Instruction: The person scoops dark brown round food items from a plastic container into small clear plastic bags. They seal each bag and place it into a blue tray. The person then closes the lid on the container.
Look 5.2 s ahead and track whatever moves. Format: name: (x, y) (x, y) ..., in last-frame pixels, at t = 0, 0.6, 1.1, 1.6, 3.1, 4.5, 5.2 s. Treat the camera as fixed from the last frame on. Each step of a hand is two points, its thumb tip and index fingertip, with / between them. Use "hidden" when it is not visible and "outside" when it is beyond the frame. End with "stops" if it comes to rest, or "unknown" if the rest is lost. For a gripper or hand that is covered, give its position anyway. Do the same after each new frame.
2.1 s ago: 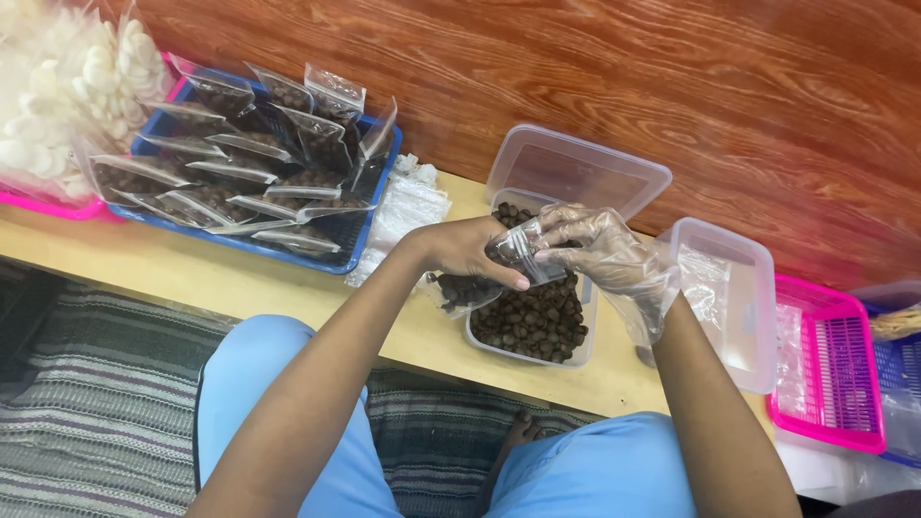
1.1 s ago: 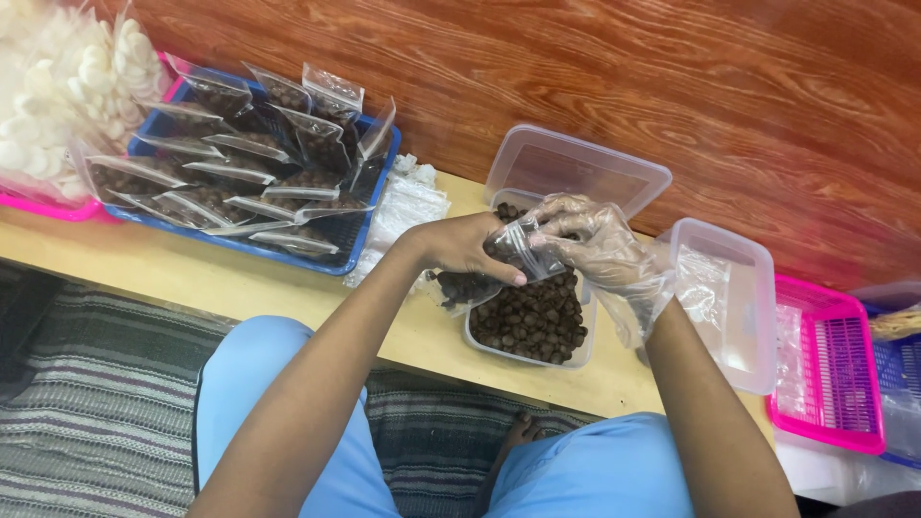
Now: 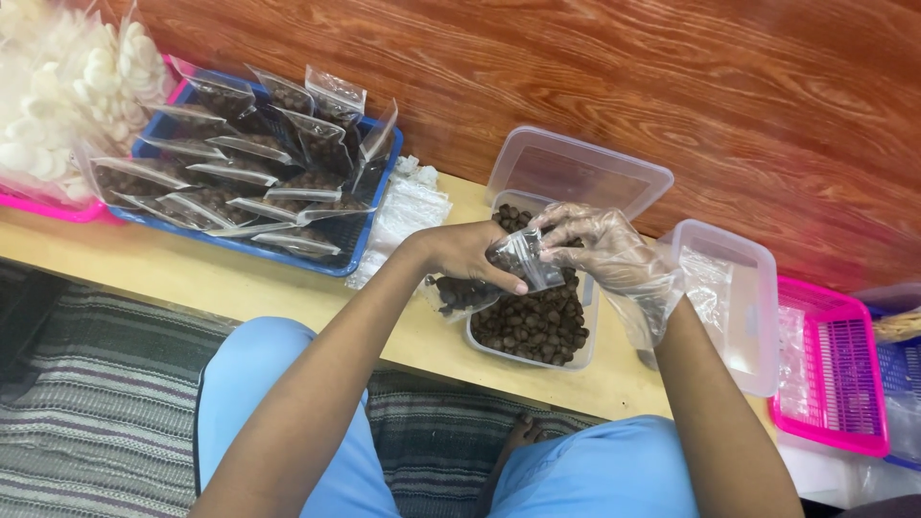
clear zip bag of brown round pieces: (491, 275) (487, 282) (496, 267) (492, 262) (494, 246) (497, 252) (499, 256)
left hand: (529, 296)/(521, 284) (542, 278)/(518, 280) (527, 257)/(526, 259) (526, 249)/(510, 260) (538, 225)/(533, 216) (531, 215)/(531, 214) (530, 211)/(531, 209)
right hand: (537, 261)/(538, 250) (525, 257)/(516, 250) (550, 238)/(533, 232) (524, 267)/(506, 248) (532, 225)/(551, 201) (528, 221)/(542, 196) (525, 216)/(538, 194)

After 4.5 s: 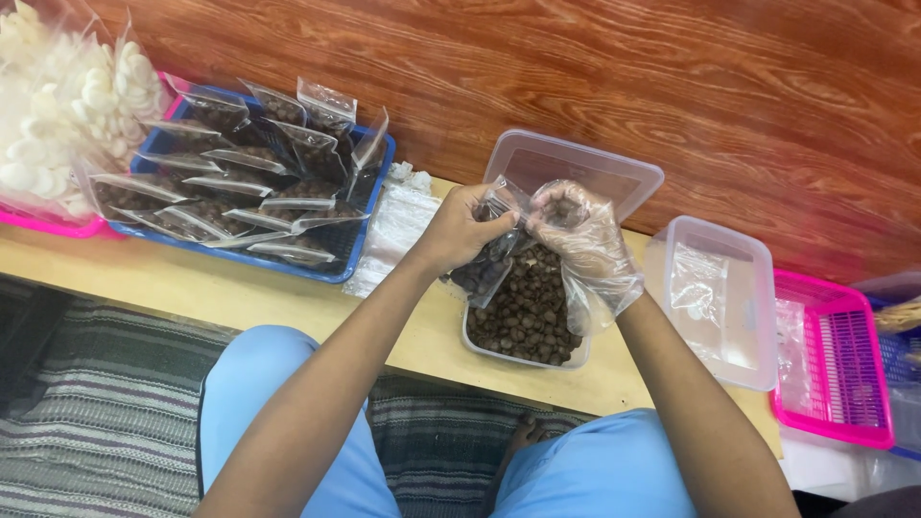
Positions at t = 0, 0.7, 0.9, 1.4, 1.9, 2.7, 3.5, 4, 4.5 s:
clear zip bag of brown round pieces: (489, 255) (491, 259) (496, 261) (495, 261) (491, 250) (497, 247) (461, 246) (429, 229) (406, 193)
left hand: (522, 217)/(522, 216) (520, 213)/(522, 211) (513, 211)/(517, 205) (518, 212)/(522, 209) (512, 196)/(512, 195) (485, 195)/(489, 191) (471, 201)/(471, 201) (363, 209)/(380, 193) (336, 209)/(350, 207)
right hand: (519, 223)/(532, 198) (515, 218)/(528, 196) (520, 215)/(531, 195) (510, 225)/(522, 202) (514, 206)/(527, 189) (516, 207)/(526, 190) (487, 210)/(496, 199) (456, 201)/(459, 201) (440, 165)/(444, 169)

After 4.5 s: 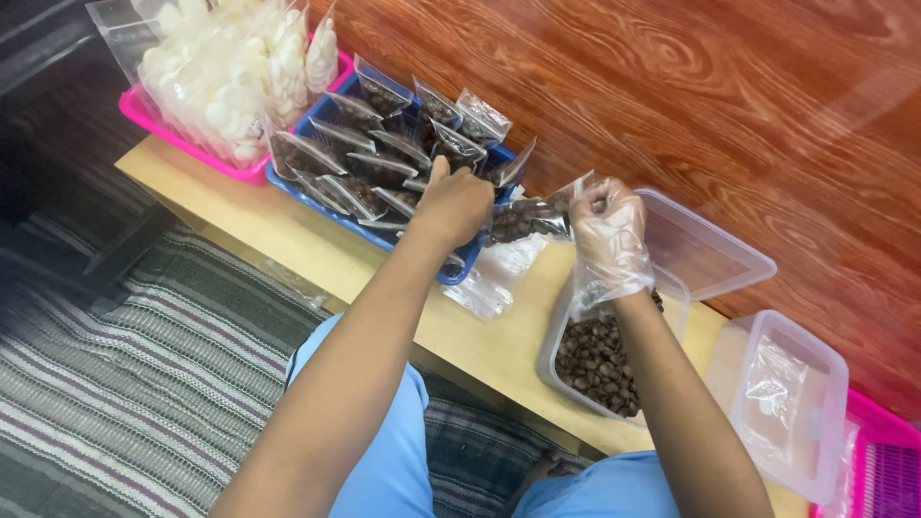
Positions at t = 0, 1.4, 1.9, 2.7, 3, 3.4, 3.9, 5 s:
clear zip bag of brown round pieces: (532, 217) (474, 198) stops
small clear zip bag: hidden hidden (530, 244) (659, 259) (654, 265) (628, 270) (648, 278) (597, 288)
left hand: (465, 214)/(477, 216) (529, 320)/(524, 300) (531, 276)/(526, 265) (666, 298)/(681, 226) (655, 303)/(682, 246) (668, 336)/(697, 289) (676, 337)/(705, 281) (569, 332)/(597, 272)
right hand: (575, 201)/(575, 205) (538, 257)/(539, 219) (542, 226)/(540, 229) (688, 253)/(680, 251) (718, 285)/(719, 268) (647, 316)/(649, 295) (680, 322)/(676, 296) (601, 381)/(603, 317)

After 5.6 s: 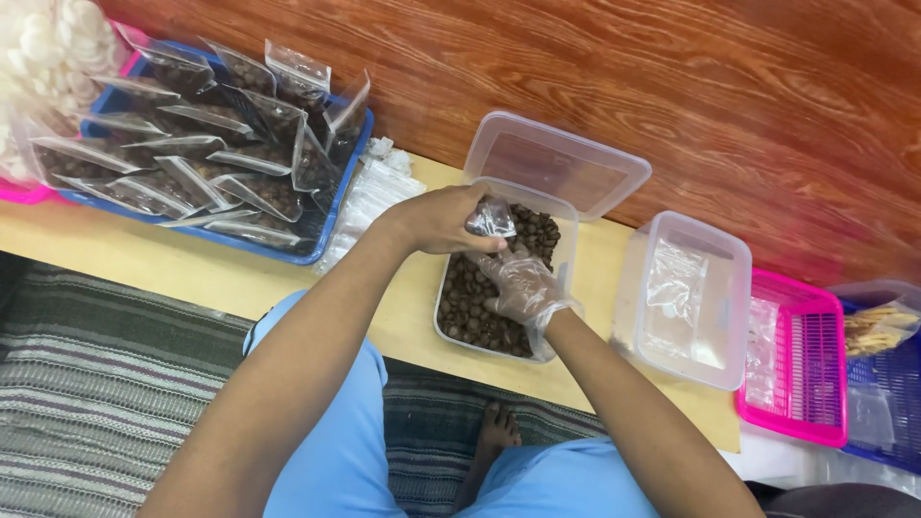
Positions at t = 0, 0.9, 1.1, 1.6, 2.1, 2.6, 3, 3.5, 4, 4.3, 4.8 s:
small clear zip bag: (488, 220) (495, 233) (495, 233) (500, 236) (501, 236) (486, 222) (485, 222) (496, 234) (498, 239) (504, 241) (499, 229)
left hand: (514, 251)/(492, 207) (494, 259)/(506, 212) (492, 258)/(506, 204) (496, 260)/(516, 203) (501, 260)/(518, 207) (487, 246)/(496, 197) (480, 247)/(495, 195) (488, 256)/(506, 205) (489, 259)/(513, 207) (497, 264)/(522, 207) (497, 249)/(511, 200)
right hand: (487, 306)/(481, 259) (514, 245)/(527, 210) (508, 252)/(512, 218) (522, 242)/(519, 224) (513, 248)/(521, 226) (455, 332)/(470, 258) (491, 279)/(492, 258) (515, 222)/(513, 208) (520, 237)/(516, 217) (523, 245)/(528, 222) (495, 282)/(511, 229)

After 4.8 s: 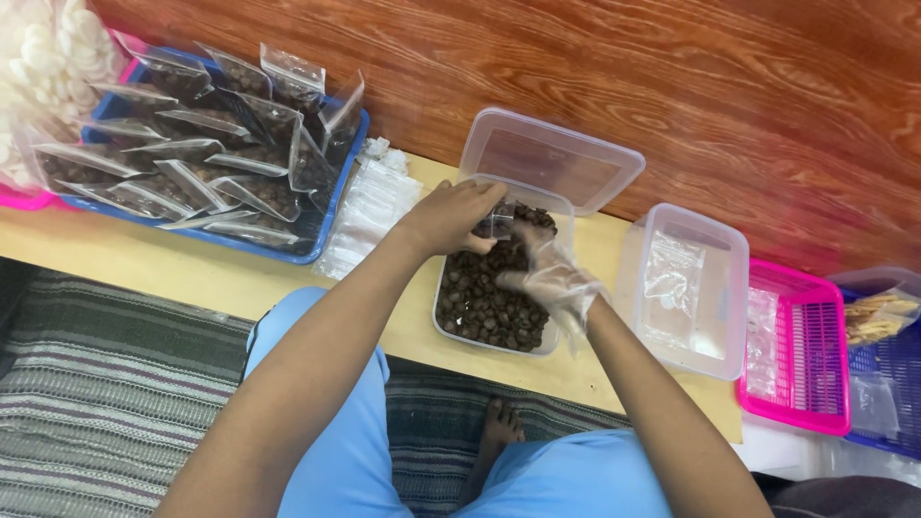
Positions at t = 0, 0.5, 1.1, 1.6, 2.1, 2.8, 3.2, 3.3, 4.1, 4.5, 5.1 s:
left hand: (493, 244)/(506, 195) (497, 249)/(492, 200) (491, 252)/(500, 210) (494, 252)/(508, 204) (495, 254)/(511, 206) (492, 245)/(502, 198) (497, 259)/(496, 201) (491, 263)/(496, 198) (475, 243)/(491, 198) (482, 251)/(506, 206) (482, 255)/(505, 211)
right hand: (492, 276)/(507, 224) (487, 297)/(487, 262) (505, 226)/(513, 202) (502, 228)/(508, 212) (504, 225)/(521, 215) (533, 233)/(522, 211) (439, 321)/(473, 257) (448, 314)/(474, 266) (494, 254)/(497, 228) (501, 247)/(509, 216) (516, 237)/(521, 216)

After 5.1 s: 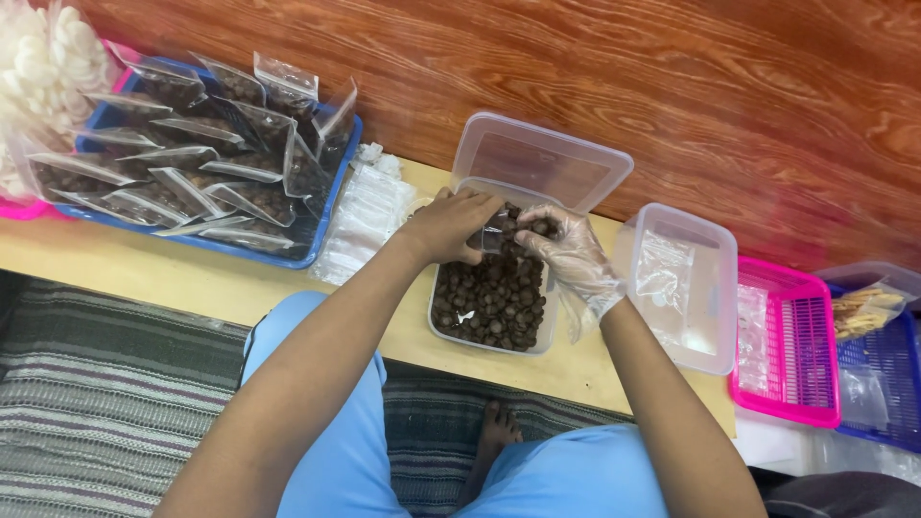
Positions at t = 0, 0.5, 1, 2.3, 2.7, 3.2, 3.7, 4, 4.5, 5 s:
right hand: (509, 238)/(514, 217) (511, 238)/(510, 215) (508, 237)/(505, 212) (443, 332)/(474, 259) (463, 296)/(475, 277) (510, 254)/(508, 225) (508, 243)/(508, 219) (504, 247)/(510, 216) (499, 242)/(492, 223) (466, 285)/(486, 243)

